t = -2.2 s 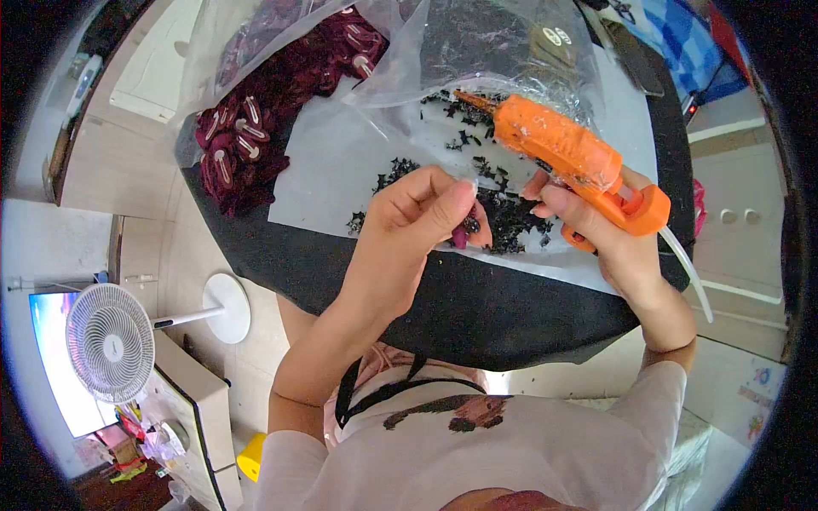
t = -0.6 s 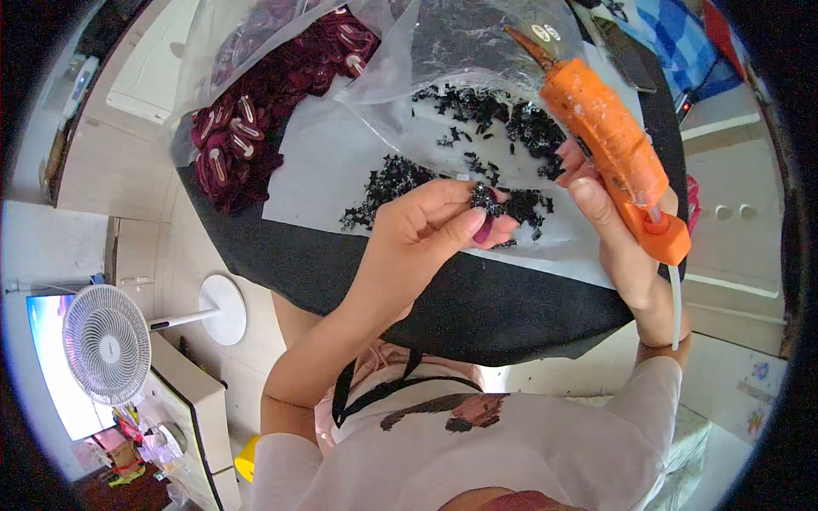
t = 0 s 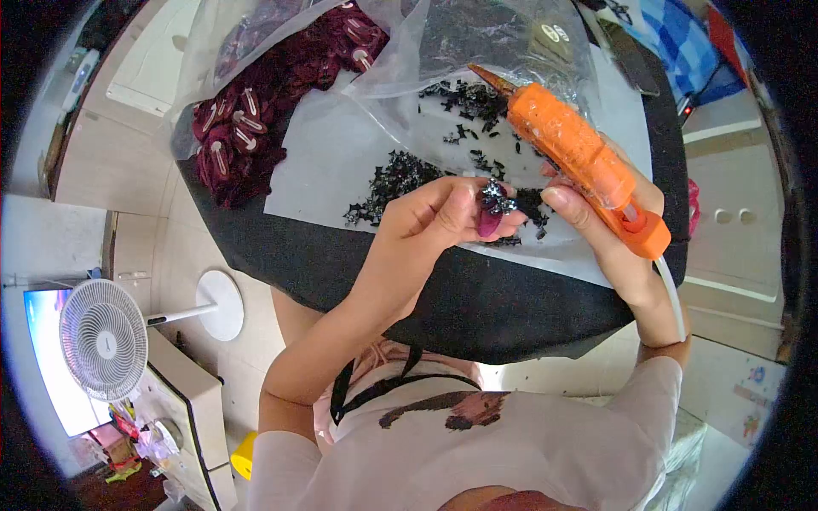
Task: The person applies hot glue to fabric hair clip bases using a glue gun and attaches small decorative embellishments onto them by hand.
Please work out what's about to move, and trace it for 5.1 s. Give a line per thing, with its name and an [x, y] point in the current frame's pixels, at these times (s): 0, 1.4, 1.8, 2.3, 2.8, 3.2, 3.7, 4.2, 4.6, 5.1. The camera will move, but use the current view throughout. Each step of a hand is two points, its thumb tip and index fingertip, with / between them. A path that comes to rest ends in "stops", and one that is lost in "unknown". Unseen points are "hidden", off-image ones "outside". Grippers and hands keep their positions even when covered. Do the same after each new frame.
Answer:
orange hot glue gun: [578, 156] [572, 160] [570, 164] [609, 152] [676, 119] [661, 118] [652, 116] [645, 116] [644, 119] [638, 119]
maroon hair clip with black decoration: [492, 210] [458, 200] [458, 218] [332, 195] outside hidden hidden hidden hidden hidden
left hand: [470, 185]/[501, 195] [450, 191]/[472, 197] [433, 181]/[464, 208] [331, 213]/[268, 129] outside [522, 180]/[536, 163] [522, 181]/[535, 157] [499, 176]/[511, 157] [492, 139]/[487, 129] [481, 140]/[479, 128]
right hand: [548, 201]/[556, 175] [541, 209]/[557, 175] [542, 211]/[555, 177] [573, 194]/[584, 163] [646, 145]/[632, 114] [632, 142]/[620, 114] [623, 142]/[612, 121] [614, 150]/[608, 113] [614, 154]/[607, 115] [609, 155]/[602, 116]

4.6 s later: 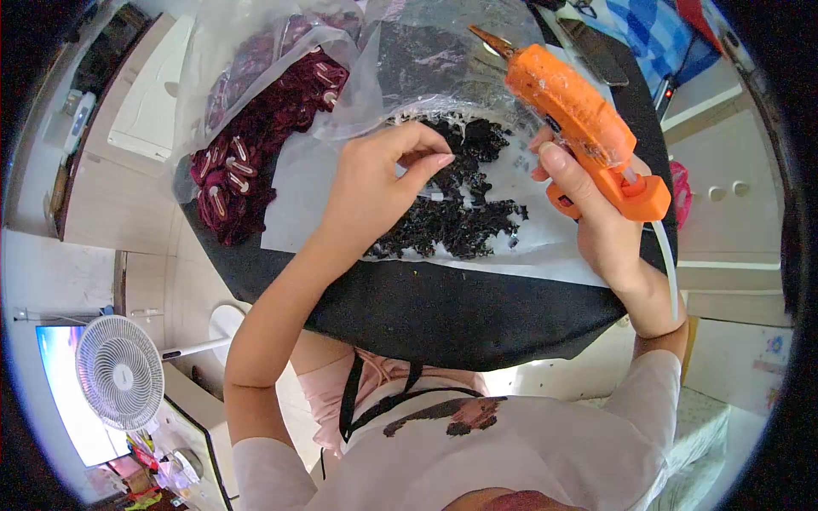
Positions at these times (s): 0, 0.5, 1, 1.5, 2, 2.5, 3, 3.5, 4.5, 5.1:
orange hot glue gun: [579, 115] [572, 117] [568, 121] [563, 122] [520, 149] [510, 163] [490, 213] [488, 212] [494, 202] [492, 201]
black beaded embellishment: hidden hidden hidden [436, 157] [453, 191] [446, 207] [370, 190] [373, 193] stops
left hand: [445, 162]/[440, 153] [437, 164]/[435, 153] [440, 179]/[445, 158] [427, 166]/[435, 149] [437, 196]/[442, 187] [425, 210]/[432, 200] [356, 195]/[358, 191] stops
right hand: [549, 157]/[544, 120] [544, 160]/[539, 122] [536, 163]/[535, 125] [537, 167]/[531, 127] [500, 193]/[501, 163] [496, 206]/[496, 177] [490, 266]/[496, 230] [489, 259]/[498, 232] [495, 246]/[506, 229] [494, 248]/[503, 225]

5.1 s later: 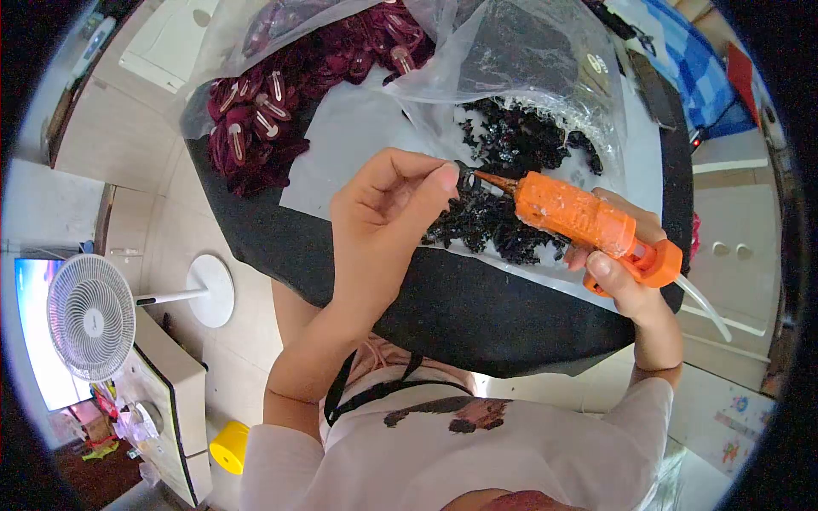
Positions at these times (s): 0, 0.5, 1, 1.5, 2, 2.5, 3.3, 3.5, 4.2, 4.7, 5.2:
orange hot glue gun: [583, 217] [586, 216] [583, 229] [628, 176] [600, 239] [619, 202] [606, 197] [604, 196] [608, 176] stops
maroon fabric hair clip: hidden hidden hidden hidden hidden hidden [347, 142] [351, 142] [526, 225] [550, 231] [557, 229]
black beaded embellishment: [464, 178] [461, 173] [460, 171] [511, 222] [557, 293] [577, 257] [567, 249] [567, 250] [560, 219] stops
small bunch of maroon hair clips: hidden hidden hidden hidden hidden [275, 147] [324, 183] [330, 179] stops
left hand: [447, 176]/[448, 174] [442, 175]/[444, 167] [438, 167]/[439, 166] [502, 216]/[507, 213] [555, 273]/[559, 297] [294, 146]/[290, 126] [318, 155]/[311, 139] [351, 147]/[352, 119] [522, 229]/[531, 212] [549, 239]/[552, 205] [555, 240]/[563, 212]
right hand: [580, 265]/[582, 242] [582, 264]/[586, 243] [585, 276]/[577, 250] [611, 218]/[599, 198] [579, 295]/[582, 261] [585, 262]/[592, 237] [575, 255]/[585, 233] [576, 251]/[583, 230] [587, 226]/[586, 205] [578, 234]/[582, 218] [579, 233]/[584, 214]

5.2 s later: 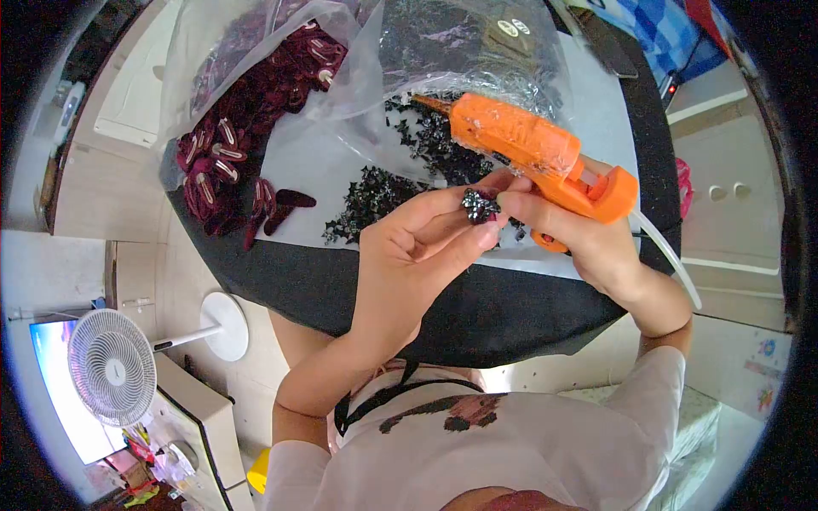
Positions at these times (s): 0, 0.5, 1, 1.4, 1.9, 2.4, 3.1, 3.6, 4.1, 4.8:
orange hot glue gun: [529, 143] [546, 163] [585, 144] [575, 140] [564, 141] [556, 152] [552, 156] [551, 157] [540, 167] [532, 197]
maroon fabric hair clip: [486, 212] [452, 217] [435, 245] [441, 272] [437, 253] [426, 267] [435, 242] [443, 224] [447, 232] [483, 245]
black beaded embellishment: [479, 204] [442, 199] [420, 223] [434, 247] [428, 228] [422, 261] [424, 214] [429, 200] [438, 209] [472, 220]
left hand: [481, 224]/[489, 193] [426, 209]/[450, 189] [417, 222]/[446, 232] [423, 231]/[444, 251] [386, 198]/[438, 245] [402, 205]/[426, 258] [404, 210]/[441, 231] [423, 218]/[441, 221] [423, 224]/[450, 206] [489, 292]/[475, 219]
right hand: [511, 211]/[516, 190] [526, 216]/[516, 173] [569, 193]/[536, 187] [561, 189]/[531, 166] [551, 189]/[526, 171] [535, 200]/[519, 172] [527, 210]/[510, 178] [527, 207]/[511, 172] [512, 225]/[504, 186] [509, 226]/[523, 191]

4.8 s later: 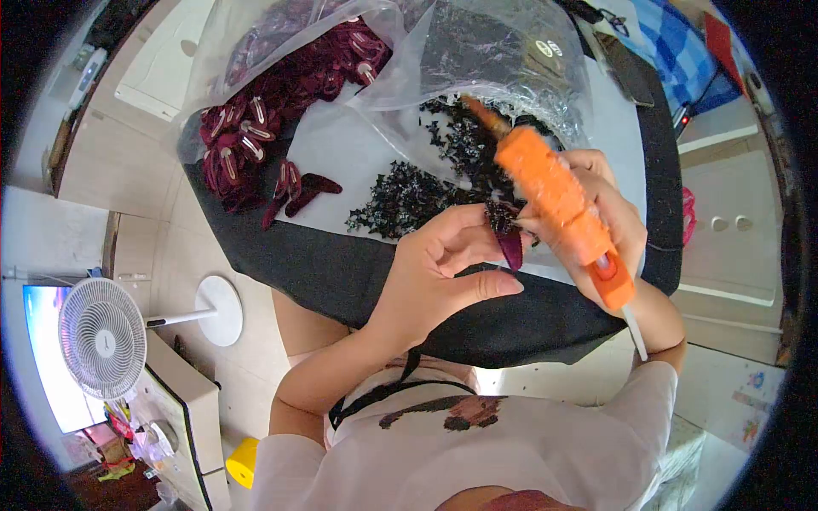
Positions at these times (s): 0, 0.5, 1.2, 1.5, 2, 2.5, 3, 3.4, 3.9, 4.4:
orange hot glue gun: [557, 202] [560, 191] [648, 136] [623, 139] [597, 141] [583, 141] [579, 146] stops
maroon fabric hair clip: [509, 241] [514, 229] [490, 209] [473, 207] [462, 227] [472, 223] [438, 229] [448, 232] [440, 220] [445, 233]
black beaded embellishment: [501, 217] [512, 236] [458, 202] [440, 196] [442, 198] [453, 200] [443, 203] [448, 213] [438, 199] [446, 201]
left hand: [511, 286]/[502, 218] [514, 254]/[507, 202] [458, 209]/[475, 191] [433, 202]/[451, 183] [441, 209]/[440, 172] [442, 208]/[457, 182] [428, 207]/[443, 175] [431, 220]/[419, 186] [427, 203]/[426, 180] [433, 220]/[454, 185]
right hand: [534, 227]/[551, 195] [532, 227]/[543, 191] [592, 172]/[608, 167] [569, 186]/[592, 175] [551, 192]/[574, 176] [540, 195]/[558, 180] [540, 198]/[558, 186] stops

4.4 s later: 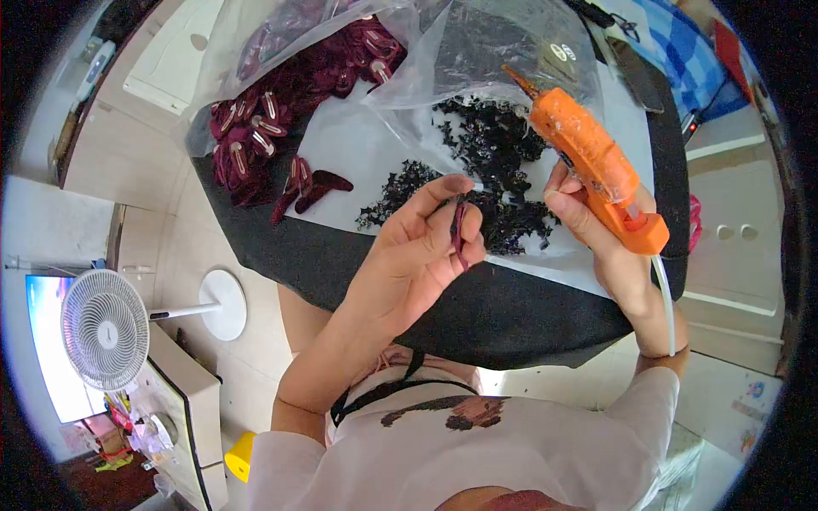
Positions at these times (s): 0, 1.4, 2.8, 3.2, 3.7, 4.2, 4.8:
orange hot glue gun: [591, 153] [588, 157] [644, 139] [642, 152] [618, 149] [613, 151] [611, 155]
maroon fabric hair clip: [459, 234] [458, 256] hidden hidden hidden hidden hidden
black beaded embellishment: [460, 202] [456, 231] hidden hidden hidden hidden hidden
left hand: [447, 221]/[468, 187] [456, 239]/[472, 239] unknown
right hand: [552, 208]/[569, 191] [549, 213]/[568, 192] [605, 183]/[613, 170] [580, 205]/[604, 155] [582, 191]/[587, 163] [575, 196]/[581, 162] [572, 197]/[577, 164]

